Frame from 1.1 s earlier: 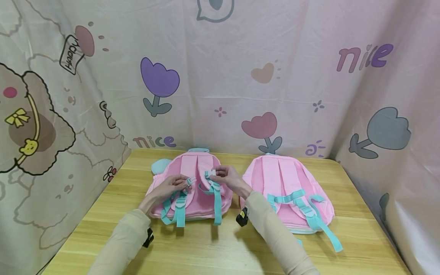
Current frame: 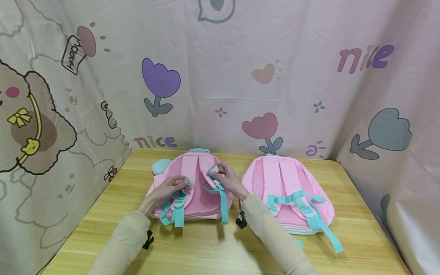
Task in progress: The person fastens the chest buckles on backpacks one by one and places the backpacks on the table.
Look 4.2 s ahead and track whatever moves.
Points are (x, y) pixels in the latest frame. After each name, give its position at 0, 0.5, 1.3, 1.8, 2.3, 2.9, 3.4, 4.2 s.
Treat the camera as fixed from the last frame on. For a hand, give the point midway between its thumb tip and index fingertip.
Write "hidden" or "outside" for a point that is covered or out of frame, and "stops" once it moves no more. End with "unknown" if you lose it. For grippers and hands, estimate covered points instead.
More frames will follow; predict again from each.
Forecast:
right hand: (207, 172) (208, 166) (201, 186) (201, 190) stops

